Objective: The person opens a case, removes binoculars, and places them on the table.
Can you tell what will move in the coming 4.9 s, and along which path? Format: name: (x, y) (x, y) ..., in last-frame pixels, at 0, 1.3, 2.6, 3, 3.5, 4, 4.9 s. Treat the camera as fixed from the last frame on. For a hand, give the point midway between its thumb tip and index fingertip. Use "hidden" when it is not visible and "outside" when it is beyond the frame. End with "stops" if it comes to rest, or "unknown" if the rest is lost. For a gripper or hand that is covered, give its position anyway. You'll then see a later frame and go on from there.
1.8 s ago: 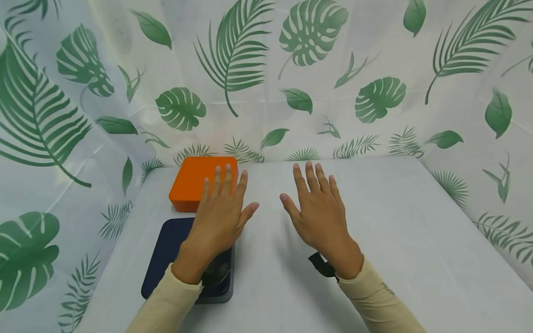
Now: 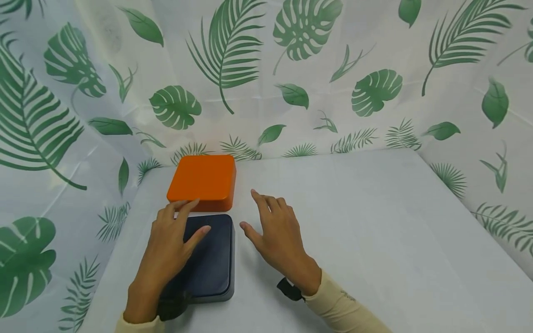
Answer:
left hand: (213, 215) (183, 239) (171, 238) (173, 239) (171, 238) (168, 241) (175, 235)
right hand: (256, 208) (234, 235) (235, 238) (236, 238) (236, 238) (233, 235) (246, 230)

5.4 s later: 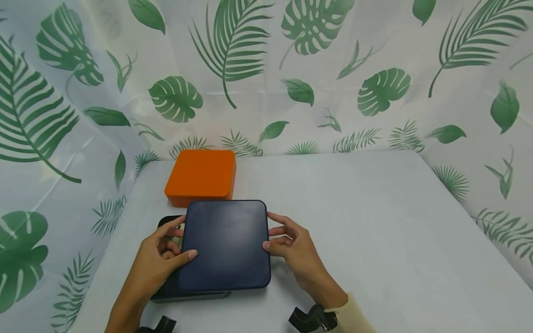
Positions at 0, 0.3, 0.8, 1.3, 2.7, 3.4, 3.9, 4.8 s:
navy blue square lid: (226, 243) (241, 242) (266, 239) (288, 241) (300, 248) stops
left hand: (201, 231) (218, 230) (242, 229) (266, 228) (279, 237) (279, 239) (282, 233) (240, 221)
right hand: (273, 228) (288, 229) (312, 228) (334, 229) (342, 239) (343, 242) (335, 231) (294, 224)

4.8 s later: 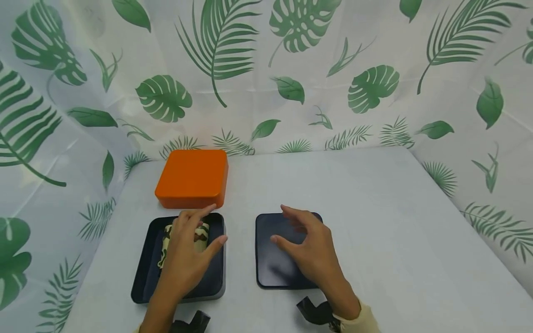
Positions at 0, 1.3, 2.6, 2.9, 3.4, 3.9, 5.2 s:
camouflage binoculars: (185, 246) (185, 246) (183, 245) (183, 245) (182, 241) (184, 238) (248, 233)
left hand: (231, 221) (176, 233) (182, 239) (182, 240) (179, 236) (182, 233) (247, 228)
right hand: (285, 223) (213, 236) (206, 236) (206, 236) (205, 234) (209, 230) (274, 226)

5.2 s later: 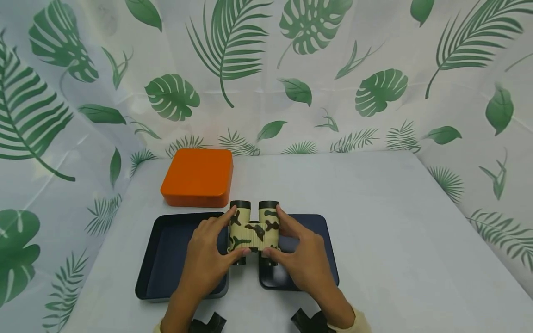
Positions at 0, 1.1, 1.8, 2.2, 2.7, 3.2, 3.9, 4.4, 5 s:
camouflage binoculars: (254, 233) (297, 237) (319, 238) (333, 237) (347, 239) (362, 241) (371, 245) stops
left hand: (253, 228) (298, 232) (321, 231) (333, 230) (349, 232) (362, 234) (371, 236) (373, 237) (364, 225)
right hand: (279, 227) (321, 232) (343, 233) (357, 233) (372, 235) (387, 238) (395, 241) (397, 243) (392, 227)

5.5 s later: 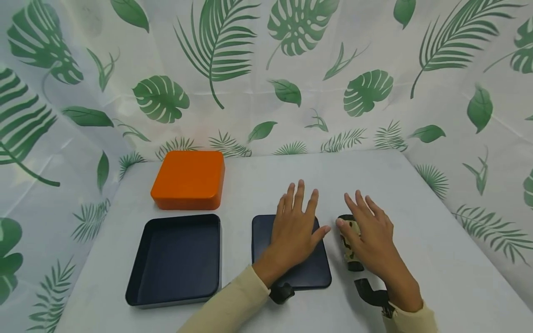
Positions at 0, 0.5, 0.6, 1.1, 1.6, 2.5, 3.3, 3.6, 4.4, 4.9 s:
left hand: (331, 208) (306, 199) (300, 198) (264, 189) (228, 180) (188, 169) (177, 170) stops
right hand: (349, 207) (317, 197) (313, 196) (284, 187) (258, 178) (234, 172) (227, 171) stops

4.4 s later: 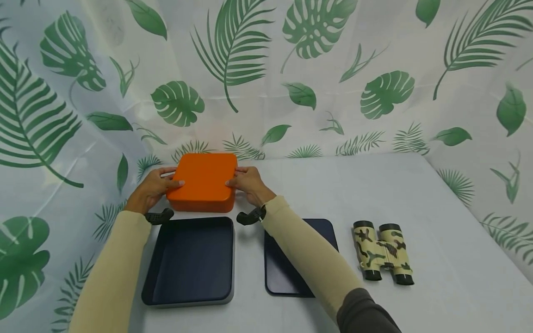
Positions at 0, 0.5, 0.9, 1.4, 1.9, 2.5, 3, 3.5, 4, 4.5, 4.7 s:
orange square lid: (203, 176) (203, 175) (201, 174) (201, 171) (214, 169) (241, 170) (261, 169) (276, 172) (288, 177) (289, 181) (289, 182)
left hand: (190, 174) (189, 175) (188, 174) (186, 170) (198, 168) (225, 168) (245, 169) (261, 170) (273, 175) (275, 180) (274, 181)
right hand: (240, 175) (239, 174) (239, 173) (241, 171) (255, 169) (280, 169) (299, 170) (314, 173) (324, 179) (325, 183) (324, 184)

